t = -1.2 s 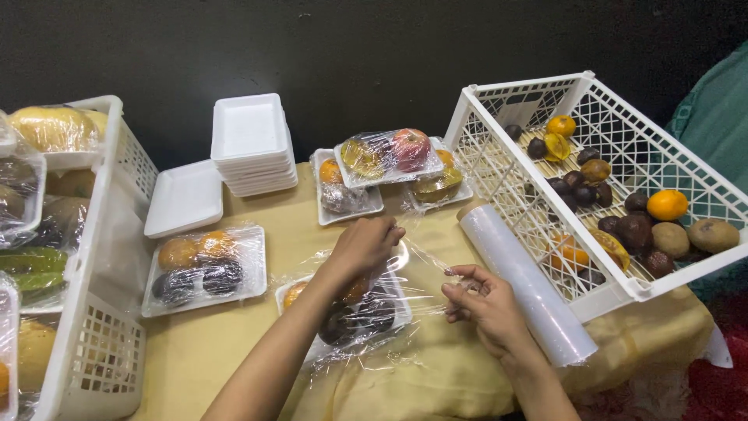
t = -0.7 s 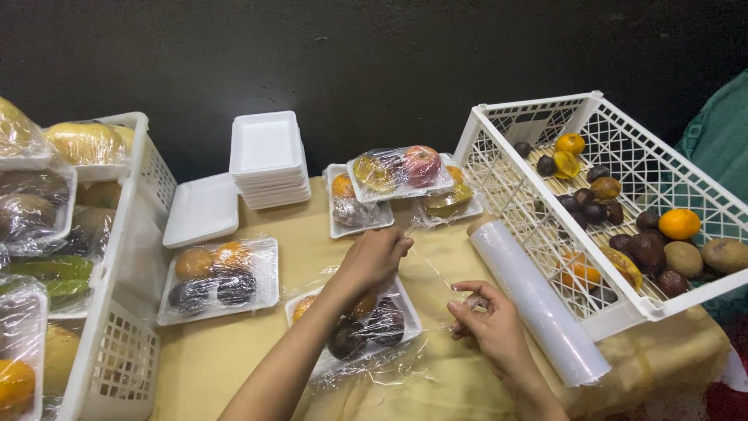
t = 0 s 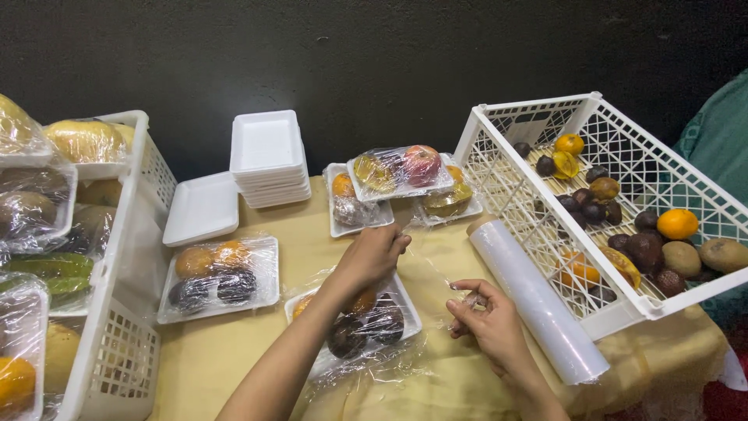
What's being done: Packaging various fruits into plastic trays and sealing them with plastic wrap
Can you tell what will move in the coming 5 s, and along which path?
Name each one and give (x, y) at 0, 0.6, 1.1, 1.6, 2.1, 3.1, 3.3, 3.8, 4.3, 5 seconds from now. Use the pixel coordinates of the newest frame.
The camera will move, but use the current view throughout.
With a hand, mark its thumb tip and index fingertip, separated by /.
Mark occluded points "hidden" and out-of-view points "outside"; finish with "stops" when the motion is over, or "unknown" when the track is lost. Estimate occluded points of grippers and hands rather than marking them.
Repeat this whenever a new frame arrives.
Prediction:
plastic-wrapped white tray of oranges and dark fruits: (353, 318) (353, 318) (353, 318) (356, 324) (355, 326) (356, 331) (356, 331) (358, 334) stops
left hand: (406, 237)/(396, 251) (402, 235)/(391, 248) (405, 237)/(393, 249) (404, 236)/(394, 248) (412, 241)/(402, 247) (408, 258)/(364, 267) (400, 261)/(358, 273) (334, 297)/(329, 294) (329, 282)/(330, 293) (319, 292)/(335, 300)
right hand: (449, 303)/(453, 288) (419, 312)/(420, 291) (419, 307)/(416, 289) (408, 298)/(401, 281) (382, 306)/(399, 265) (389, 316)/(401, 268) (392, 315)/(403, 267) (402, 305)/(403, 272) (389, 286)/(390, 285) (369, 296)/(362, 295)

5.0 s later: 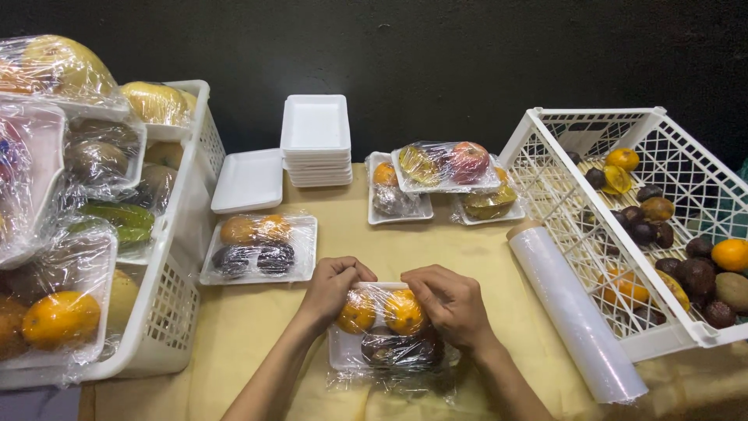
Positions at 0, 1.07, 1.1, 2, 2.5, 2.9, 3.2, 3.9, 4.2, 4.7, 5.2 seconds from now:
plastic-wrapped white tray of oranges and dark fruits: (389, 326) (428, 263) (427, 265) (413, 308) (417, 315) (421, 317) (412, 316) (403, 318) (323, 268) (244, 246) (246, 249)
left hand: (358, 275)/(372, 285) (384, 267)/(381, 273) (383, 267)/(379, 273) (394, 276)/(387, 278) (384, 279)/(390, 272) (373, 284)/(390, 288) (374, 299)/(384, 289) (374, 326)/(361, 293) (275, 294)/(272, 273) (214, 267)/(207, 264) (221, 271)/(222, 267)
right hand: (412, 284)/(404, 282) (453, 264)/(439, 259) (451, 269)/(441, 261) (450, 263)/(446, 265) (464, 273)/(458, 259) (465, 283)/(451, 268) (465, 269)/(451, 262) (447, 283)/(441, 267) (410, 261)/(402, 231) (388, 277)/(380, 265) (388, 281)/(379, 272)

